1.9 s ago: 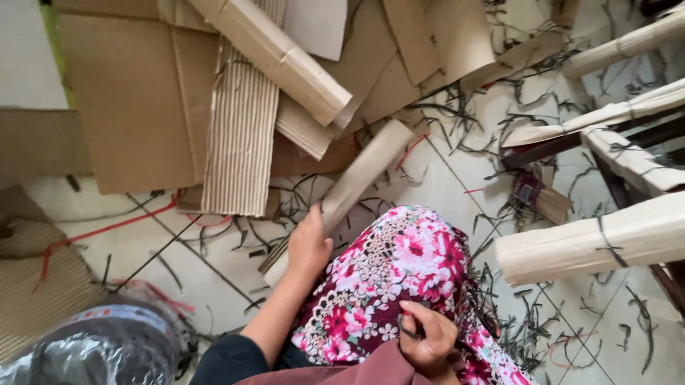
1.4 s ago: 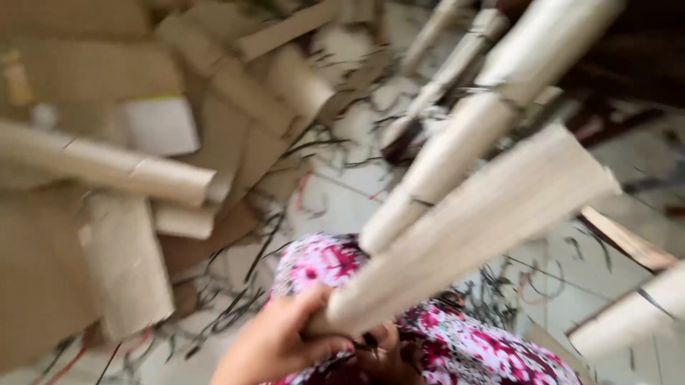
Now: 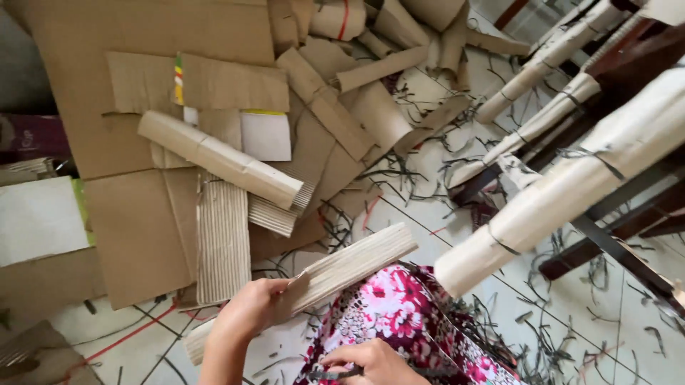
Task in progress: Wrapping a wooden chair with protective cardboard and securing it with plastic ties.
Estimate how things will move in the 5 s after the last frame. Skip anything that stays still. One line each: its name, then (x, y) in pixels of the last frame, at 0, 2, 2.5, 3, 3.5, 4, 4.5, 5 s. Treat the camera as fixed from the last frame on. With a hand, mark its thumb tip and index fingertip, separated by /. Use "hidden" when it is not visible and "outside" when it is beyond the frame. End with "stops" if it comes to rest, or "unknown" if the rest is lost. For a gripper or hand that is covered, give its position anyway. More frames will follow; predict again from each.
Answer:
curved corrugated cardboard strip: (310, 287) (231, 266) (230, 243) (229, 221) (262, 267) (332, 361) hidden hidden
black plastic tie: (337, 373) (340, 229) (360, 169) (348, 125) (376, 239) outside outside outside
creased cardboard strip with printed underside: (324, 104) (324, 104) (316, 103) (331, 58) (346, 156) (510, 316) (527, 343) (548, 290)
large corrugated cardboard sheet: (310, 150) (337, 185) (303, 140) stops
half-rolled cardboard sleeve: (219, 158) (167, 109) (126, 4) (126, 4) (126, 4) (126, 4) hidden hidden
left hand: (280, 304)/(292, 291) (292, 281)/(292, 269) unknown
right hand: (345, 380)/(329, 366) (332, 240)/(339, 241) (336, 170)/(354, 164) (344, 123)/(344, 121) (377, 252)/(376, 248) outside outside (561, 337)/(568, 323)

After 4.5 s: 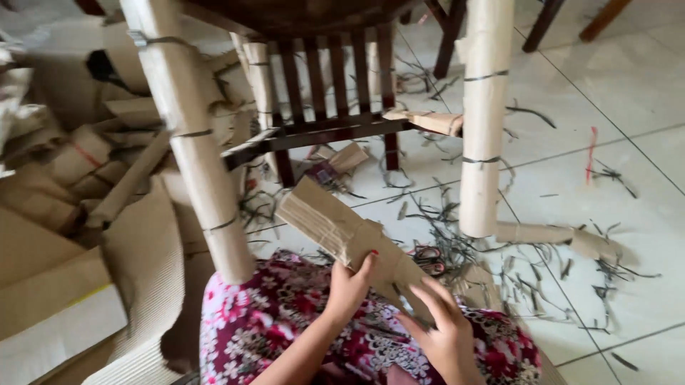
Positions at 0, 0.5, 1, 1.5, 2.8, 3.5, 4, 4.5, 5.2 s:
black plastic tie: (407, 305) (382, 261) (360, 222) (340, 186) (349, 168) (333, 154) (333, 150) (337, 160) (334, 170)
creased cardboard strip with printed underside: (359, 246) (345, 199) (338, 229) (327, 194) (333, 161) (332, 155) (332, 155) (322, 152) (327, 149)
left hand: (372, 260)/(370, 253) (347, 224)/(348, 211) (307, 252)/(308, 246) (316, 204)/(321, 199) (323, 237)/(327, 223) (343, 159)/(348, 158) (342, 181)/(347, 173) (340, 183)/(343, 180) (338, 181)/(338, 176)
right hand: (400, 319)/(416, 286) (367, 219)/(366, 204) (345, 255)/(337, 211) (354, 183)/(321, 147) (327, 177)/(335, 145) (353, 170)/(348, 159) (331, 133)/(330, 130) (327, 138)/(323, 139) (319, 145)/(314, 142)

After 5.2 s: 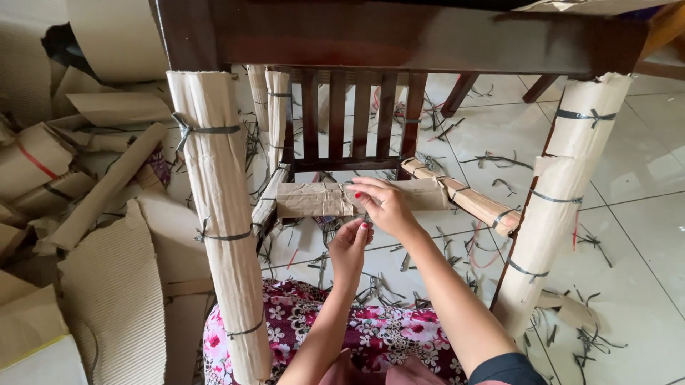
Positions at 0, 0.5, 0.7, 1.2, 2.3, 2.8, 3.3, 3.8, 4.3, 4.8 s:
black plastic tie: (364, 217) (360, 228) (366, 230) (372, 228) (364, 204) (366, 200) (372, 201) (393, 249) (404, 285) (406, 282)
left hand: (364, 226)/(363, 220) (359, 233)/(346, 224) (366, 233)/(347, 224) (370, 224)/(371, 224) (362, 211)/(362, 203) (363, 212)/(356, 199) (367, 233)/(361, 221) (400, 256)/(398, 242) (405, 280)/(405, 263) (400, 277)/(384, 223)
right hand: (355, 194)/(348, 189) (343, 193)/(352, 195) (343, 182)/(359, 202) (350, 186)/(351, 192) (376, 214)/(368, 211) (371, 209)/(368, 211) (382, 213)/(379, 210) (394, 259)/(393, 267) (408, 275)/(406, 282) (417, 271)/(414, 261)

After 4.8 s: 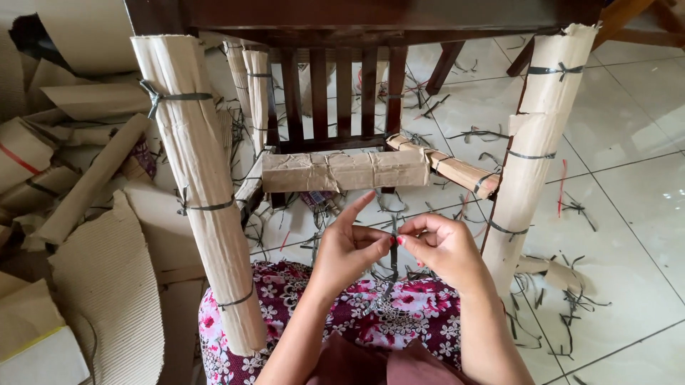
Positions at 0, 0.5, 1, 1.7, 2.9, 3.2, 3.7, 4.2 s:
black plastic tie: (394, 251) (395, 229) (386, 234) (363, 245) (380, 226) (372, 221) (369, 190) (357, 202)
left hand: (386, 244)/(371, 195) (388, 237)/(367, 191) (366, 225)/(357, 201) (338, 233)/(343, 257) (376, 221)/(379, 218) (366, 213)/(372, 212) (368, 202)/(376, 193) (357, 217)/(366, 214)
right hand: (405, 242)/(402, 233) (397, 237)/(400, 232) (410, 219)/(404, 216) (383, 250)/(381, 260) (371, 235)/(370, 239) (377, 222)/(376, 225) (368, 178)/(371, 177) (349, 173)/(348, 172)

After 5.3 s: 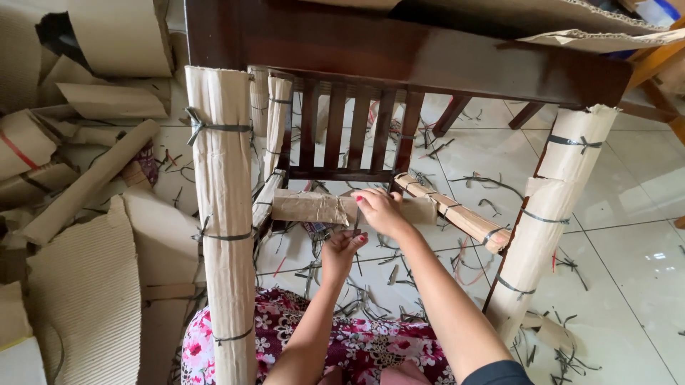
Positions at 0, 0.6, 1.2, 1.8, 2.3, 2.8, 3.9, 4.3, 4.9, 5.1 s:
black plastic tie: (356, 221) (361, 228) (373, 226) (363, 208) (360, 209) (363, 207) (368, 210) (371, 210) (366, 204) (366, 199)
left hand: (364, 236)/(359, 234) (366, 244)/(363, 244) (368, 242)/(370, 241) (361, 218)/(360, 205) (365, 220)/(359, 200) (364, 228)/(356, 203) (367, 227)/(363, 233) (375, 244)/(367, 248) (351, 235)/(355, 228) (362, 221)/(369, 208)
right hand: (357, 199)/(353, 199) (367, 219)/(358, 219) (372, 212)/(364, 213) (372, 215)/(370, 214) (371, 218)/(371, 220) (368, 212)/(368, 213) (376, 196)/(375, 197) (377, 187)/(374, 186) (372, 181)/(367, 182) (372, 181)/(367, 181)

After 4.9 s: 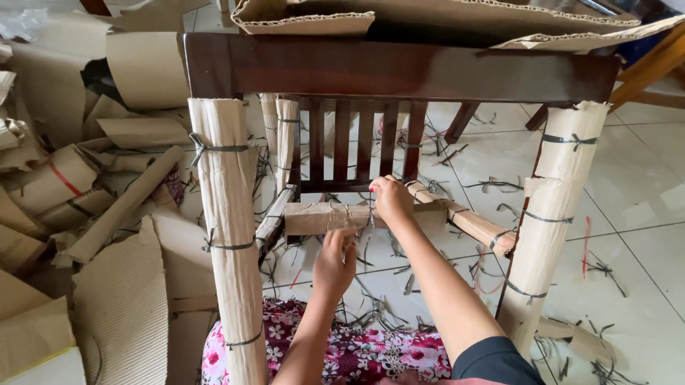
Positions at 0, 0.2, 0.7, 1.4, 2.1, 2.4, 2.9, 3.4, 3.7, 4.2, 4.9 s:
left hand: (355, 241)/(358, 235) (365, 227)/(372, 215) (369, 216)/(375, 218) (363, 216)/(364, 214) (360, 214)/(349, 188) (359, 213)/(347, 181) (357, 220)/(342, 181) (358, 216)/(346, 188) (361, 214)/(351, 193) (361, 213)/(350, 192) (372, 215)/(365, 210)
right hand: (376, 189)/(372, 190) (376, 189)/(372, 189) (374, 190)/(369, 190) (377, 195)/(384, 192) (375, 207)/(368, 210) (370, 204)/(366, 202) (366, 204)/(365, 202) (364, 207)/(364, 202) (365, 207)/(363, 203) (368, 207)/(365, 208) (370, 207)/(367, 212)

